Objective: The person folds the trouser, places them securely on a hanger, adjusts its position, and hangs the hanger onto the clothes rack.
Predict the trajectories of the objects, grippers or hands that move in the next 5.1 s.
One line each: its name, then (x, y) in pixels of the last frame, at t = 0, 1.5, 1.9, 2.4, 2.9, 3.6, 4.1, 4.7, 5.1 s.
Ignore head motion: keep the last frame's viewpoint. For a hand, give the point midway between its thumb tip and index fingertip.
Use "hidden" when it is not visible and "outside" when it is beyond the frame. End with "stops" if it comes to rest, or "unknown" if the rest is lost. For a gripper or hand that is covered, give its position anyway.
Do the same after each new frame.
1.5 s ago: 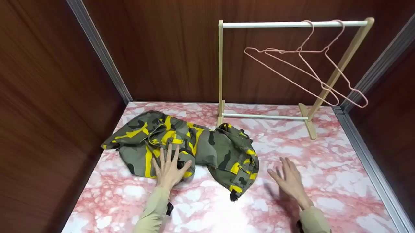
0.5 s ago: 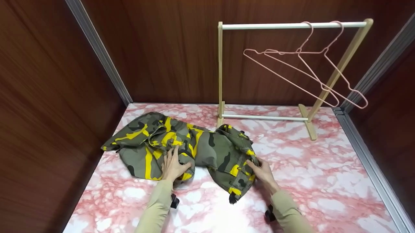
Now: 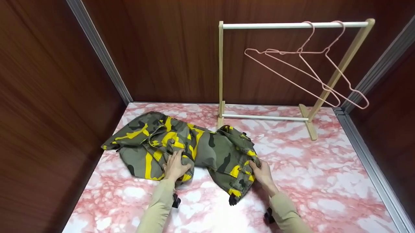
green and yellow camouflage trousers: (193, 148) (208, 158) (209, 157) (219, 159) (235, 164) stops
left hand: (191, 154) (194, 152) (199, 153) (203, 158) (177, 149) (159, 134) (158, 138) (175, 163) (176, 163)
right hand: (252, 160) (282, 152) (278, 149) (305, 142) (334, 151) (310, 154) (313, 156) stops

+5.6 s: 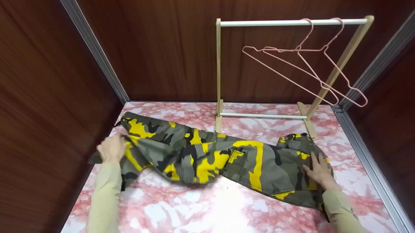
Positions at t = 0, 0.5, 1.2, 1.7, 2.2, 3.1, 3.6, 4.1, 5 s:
green and yellow camouflage trousers: (227, 161) (227, 160) (228, 160) (232, 168) (235, 177) (235, 176) (234, 175) stops

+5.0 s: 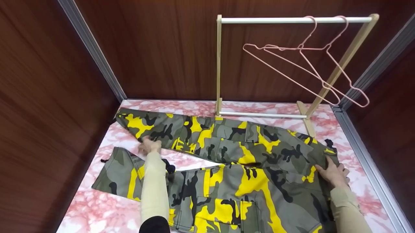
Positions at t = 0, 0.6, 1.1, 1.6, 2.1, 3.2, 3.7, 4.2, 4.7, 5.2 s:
left hand: (158, 138) (163, 124) (147, 127) (145, 127) (136, 135) (171, 138) (170, 140) (131, 156) (122, 150) (93, 161)

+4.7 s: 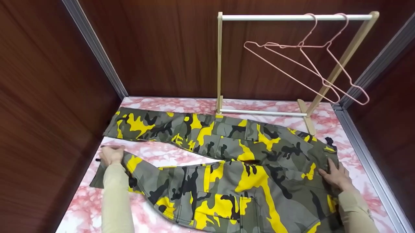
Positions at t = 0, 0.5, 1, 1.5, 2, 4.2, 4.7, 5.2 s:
left hand: (124, 146) (95, 156) (151, 147) (145, 160) unknown
right hand: (328, 161) (327, 161) (327, 161) (328, 162) (328, 161) (349, 203) unknown

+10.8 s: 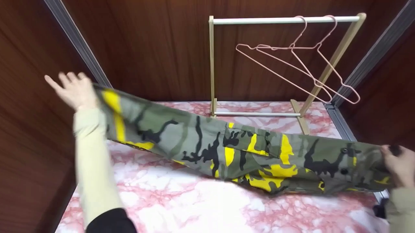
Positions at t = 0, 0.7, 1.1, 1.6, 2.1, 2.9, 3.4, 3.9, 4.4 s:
right hand: (384, 146) (311, 153) (289, 144) (288, 146) (290, 146) (290, 141) (288, 149) (287, 152) (287, 152)

